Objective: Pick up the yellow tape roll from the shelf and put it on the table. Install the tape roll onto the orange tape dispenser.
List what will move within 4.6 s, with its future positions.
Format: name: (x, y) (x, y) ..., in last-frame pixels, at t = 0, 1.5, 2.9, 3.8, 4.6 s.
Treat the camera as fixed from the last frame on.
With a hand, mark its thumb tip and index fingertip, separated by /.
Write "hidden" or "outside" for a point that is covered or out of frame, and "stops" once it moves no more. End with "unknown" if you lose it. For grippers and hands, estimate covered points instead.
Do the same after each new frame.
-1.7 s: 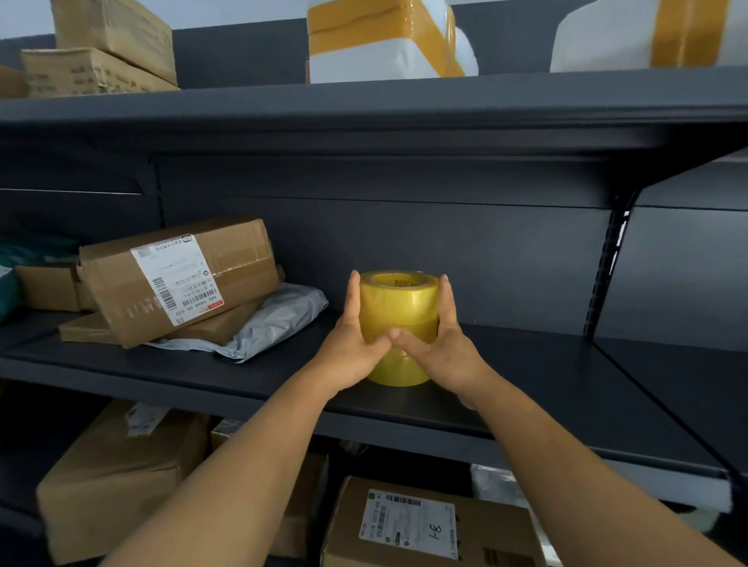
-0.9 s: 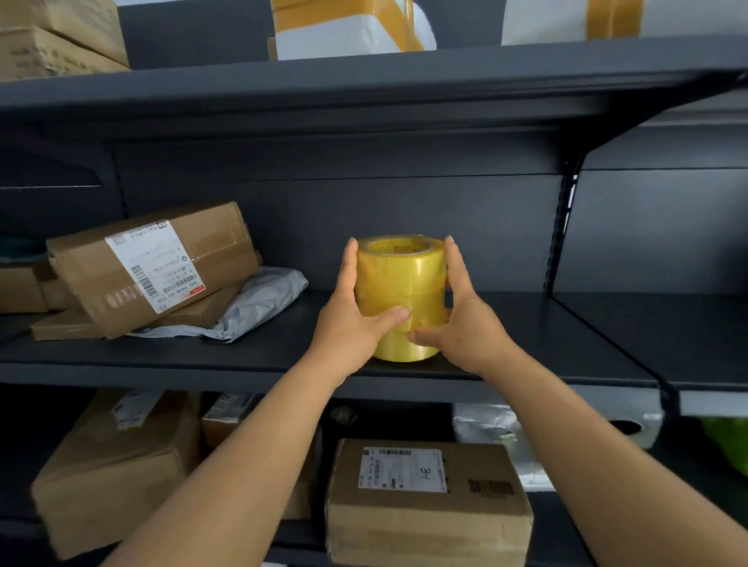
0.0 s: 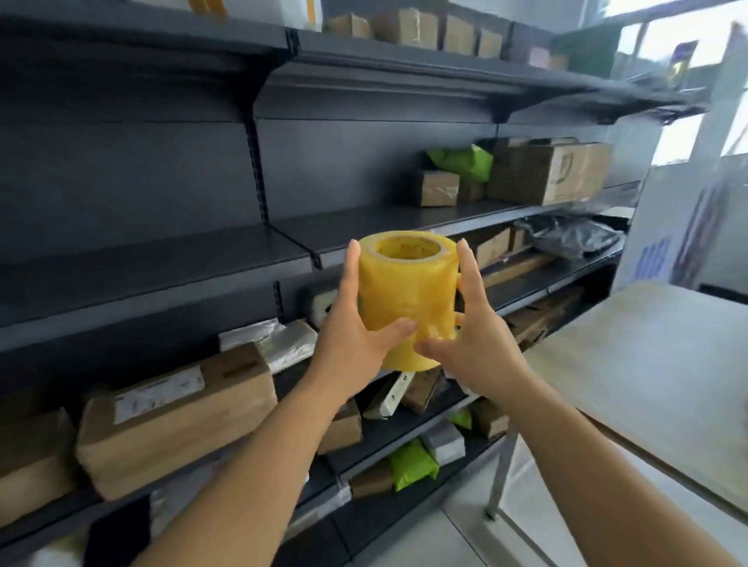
yellow tape roll: (408, 260) outside outside (729, 401) (729, 399)
stack of yellow tape rolls: (408, 325) outside outside (728, 442) (720, 437)
left hand: (419, 316)/(349, 232) outside outside outside/(713, 408) outside

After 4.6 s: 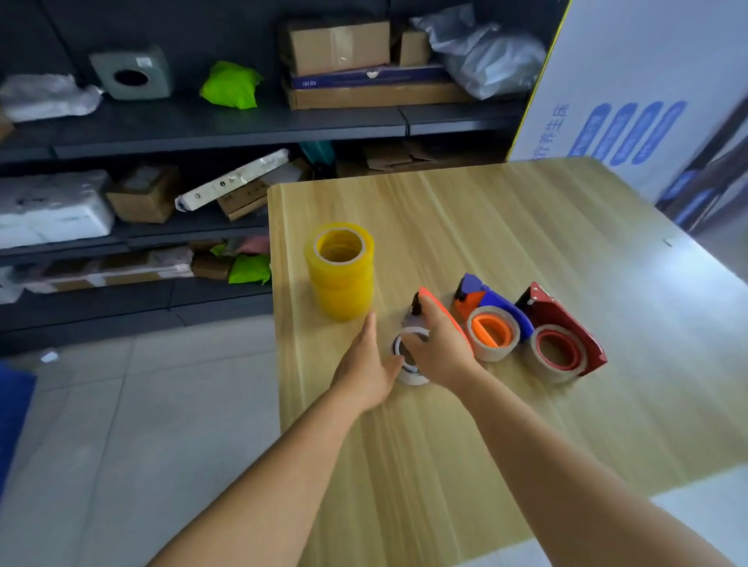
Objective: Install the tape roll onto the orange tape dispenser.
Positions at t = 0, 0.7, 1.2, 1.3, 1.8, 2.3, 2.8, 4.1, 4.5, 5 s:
orange and grey tape dispenser: (430, 325) (430, 325) (432, 325) (431, 326) (431, 322) (445, 306) (447, 308) (417, 323) stops
used-up white tape core: (411, 355) (417, 357) (413, 356) (413, 357) (413, 355) (413, 338) (396, 330) (334, 358) stops
left hand: (403, 350)/(370, 306) (402, 347)/(388, 332) (397, 351)/(381, 330) (400, 350)/(382, 334) (430, 364)/(399, 335) (417, 338)/(395, 314) (381, 336)/(372, 305) (319, 354)/(302, 317) (332, 288)/(305, 243) (345, 276)/(297, 235)
right hand: (406, 332)/(411, 305) (419, 375)/(405, 318) (416, 378)/(403, 321) (417, 379)/(403, 322) (418, 375)/(406, 319) (417, 360)/(406, 303) (407, 352)/(391, 298) (332, 355)/(321, 295) (353, 288)/(357, 232) (342, 281)/(344, 246)

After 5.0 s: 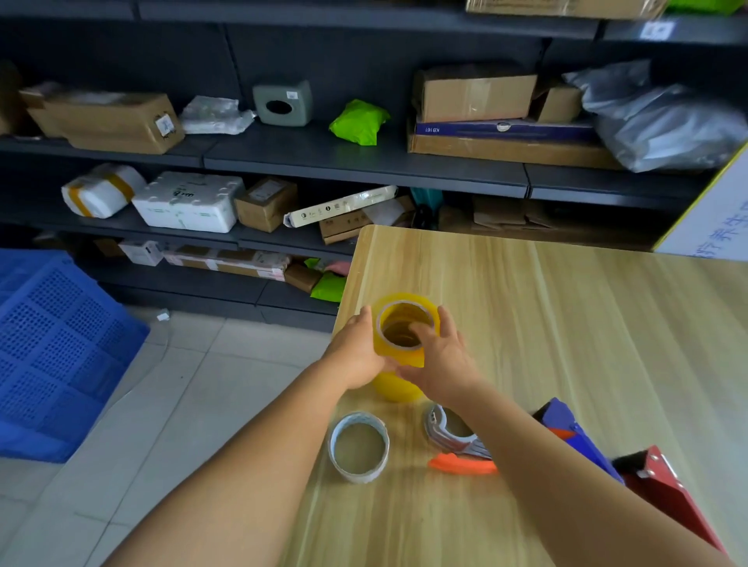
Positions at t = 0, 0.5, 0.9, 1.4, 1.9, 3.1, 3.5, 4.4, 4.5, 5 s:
yellow tape roll: (406, 326) (418, 307) (457, 347) (486, 422) (420, 436) (464, 510) (473, 504) (481, 501) (475, 493) (485, 492)
orange and grey tape dispenser: (460, 443) (460, 443) (460, 443) (460, 443) (473, 447) (506, 480) (507, 479) (522, 479) (526, 476) (524, 472)
left hand: (400, 360)/(365, 298) (414, 307)/(380, 272) (474, 387)/(443, 329) (513, 443)/(458, 354) (444, 431)/(403, 367) (509, 490)/(437, 450) (518, 474)/(444, 453) (445, 463)/(449, 439) (443, 457)/(444, 432) (453, 449)/(453, 420)
right hand: (395, 365)/(410, 323) (419, 354)/(410, 324) (460, 358)/(442, 350) (504, 415)/(476, 400) (457, 467)/(447, 407) (528, 536)/(510, 482) (535, 533)/(510, 484) (515, 511)/(513, 455) (532, 497)/(515, 459) (532, 531)/(520, 477)

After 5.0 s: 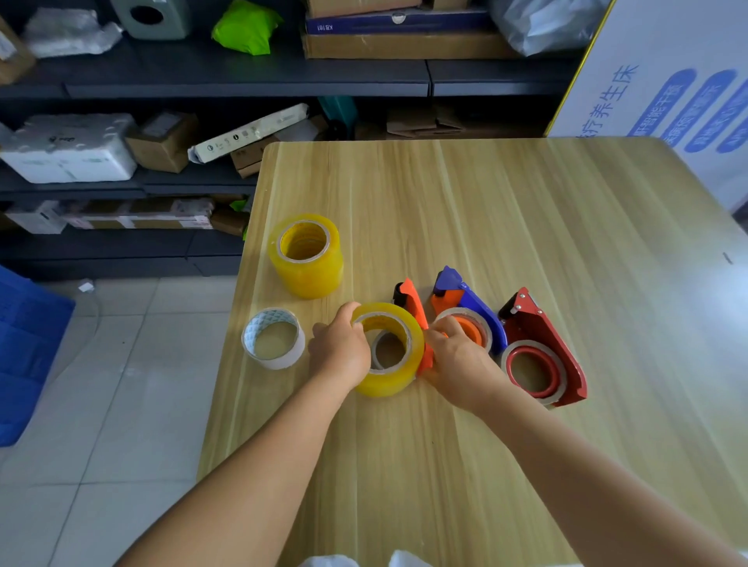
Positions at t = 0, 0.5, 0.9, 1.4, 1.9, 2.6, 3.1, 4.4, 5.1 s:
yellow tape roll: (385, 348) (394, 343) (391, 348) (401, 344) (390, 345) (390, 348) (389, 342) (389, 357) (413, 359)
orange and grey tape dispenser: (414, 324) (424, 322) (419, 318) (410, 303) (416, 319) (417, 322) (420, 320) (405, 317) (392, 332)
left hand: (352, 317)/(354, 297) (361, 307)/(364, 285) (363, 315)/(363, 295) (374, 312)/(376, 292) (361, 311)/(362, 290) (366, 316)/(370, 294) (370, 310)/(376, 290) (373, 328)/(366, 328) (369, 356)/(371, 367)
right hand: (423, 368)/(415, 331) (444, 360)/(426, 339) (416, 339)/(422, 311) (399, 375)/(411, 298) (423, 357)/(417, 316) (428, 354)/(418, 324) (416, 333)/(424, 346) (372, 359)/(388, 330) (380, 384)/(391, 366)

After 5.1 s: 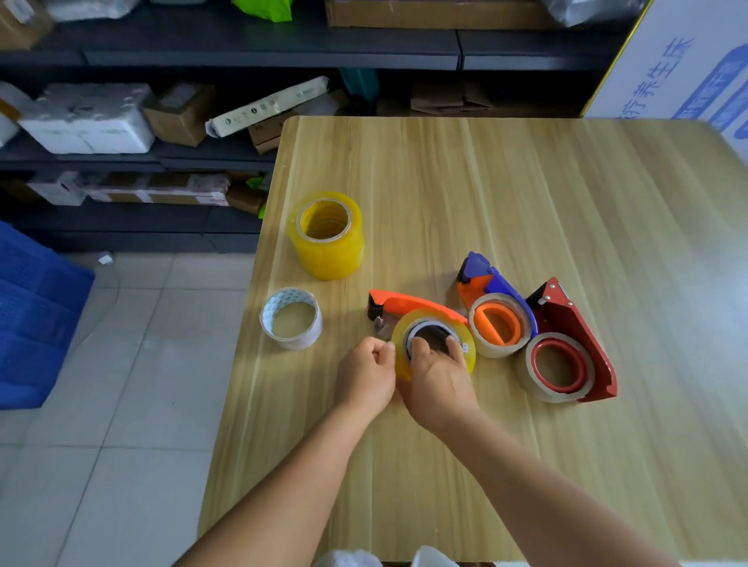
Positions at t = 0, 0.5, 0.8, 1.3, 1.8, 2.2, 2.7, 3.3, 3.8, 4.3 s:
yellow tape roll: (434, 346) (419, 324) (422, 320) (424, 319) (420, 311) (416, 312) (414, 305) (415, 311) (421, 300) (438, 286)
orange and grey tape dispenser: (411, 318) (408, 285) (414, 278) (413, 273) (397, 277) (389, 282) (395, 275) (397, 279) (407, 276) (414, 269)
left hand: (388, 341)/(389, 352) (401, 299)/(380, 270) (395, 292)/(408, 266) (398, 290)/(394, 291) (400, 260)/(396, 267) (396, 232)/(388, 241) (389, 223)/(383, 232) (365, 209)/(364, 224) (376, 205)/(370, 221) (382, 183)/(376, 198)
right hand: (399, 370)/(410, 352) (415, 331)/(422, 306) (414, 330)/(423, 302) (418, 323)/(427, 297) (414, 298)/(420, 302) (376, 318)/(413, 310) (386, 304)/(417, 302) (381, 306)/(429, 267) (412, 310)/(438, 282) (411, 293)/(445, 276)

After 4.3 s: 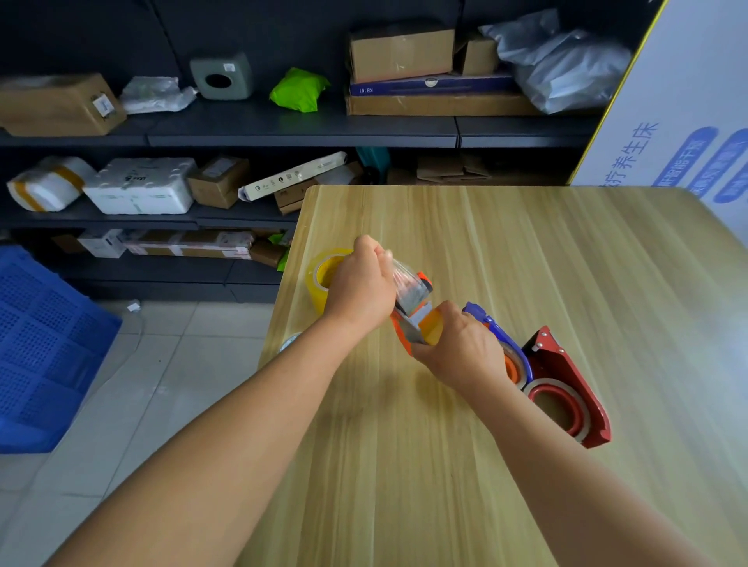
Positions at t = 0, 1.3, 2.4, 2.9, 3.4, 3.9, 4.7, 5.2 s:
yellow tape roll: (436, 331) (447, 352) (472, 342) (481, 318) (458, 311) (399, 343) (298, 516) (287, 518)
orange and grey tape dispenser: (415, 316) (419, 339) (442, 329) (455, 299) (434, 287) (373, 326) (272, 514) (266, 520)
left hand: (385, 243)/(380, 255) (342, 212)/(358, 219) (295, 223)/(301, 215) (331, 298)/(346, 282) (369, 320)/(380, 323) (363, 417)/(366, 367) (308, 555)/(311, 545) (284, 545)/(300, 540)
right hand: (412, 336)/(442, 322) (445, 362)/(444, 319) (481, 356)/(474, 320) (487, 327)/(487, 305) (459, 309)/(468, 301) (389, 326)/(407, 323) (311, 508)/(296, 499) (284, 518)/(277, 505)

